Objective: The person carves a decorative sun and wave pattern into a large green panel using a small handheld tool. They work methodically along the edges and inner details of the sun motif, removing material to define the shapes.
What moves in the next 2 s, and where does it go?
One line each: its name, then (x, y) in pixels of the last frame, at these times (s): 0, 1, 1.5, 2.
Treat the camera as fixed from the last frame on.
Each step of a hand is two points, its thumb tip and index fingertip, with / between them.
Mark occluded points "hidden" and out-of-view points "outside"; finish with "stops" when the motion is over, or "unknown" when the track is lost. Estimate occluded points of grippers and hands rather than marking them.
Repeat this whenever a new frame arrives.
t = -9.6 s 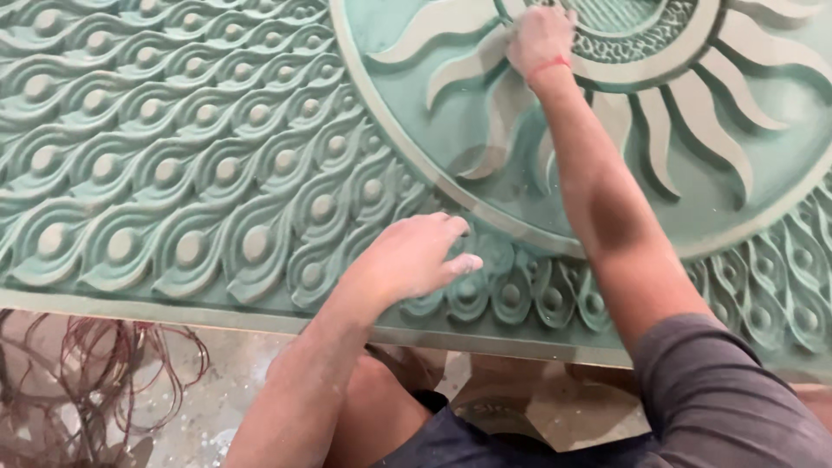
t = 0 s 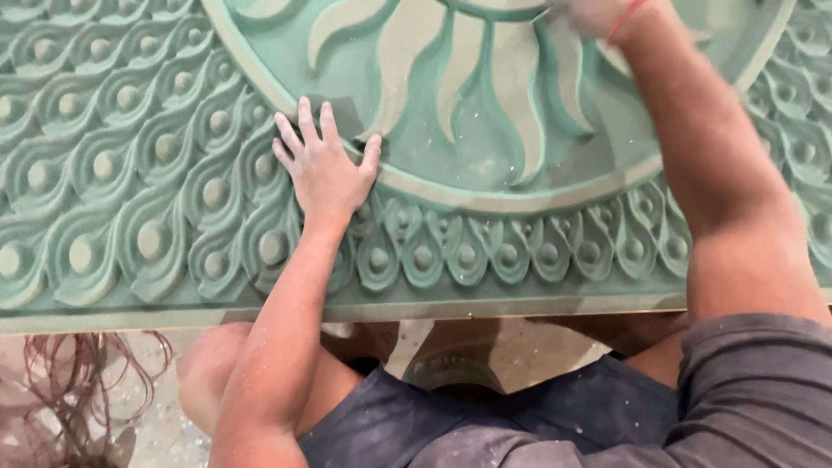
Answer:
small pale handheld carving tool: (551, 13) (574, 5) outside outside
right hand: (560, 15)/(551, 15) outside outside outside

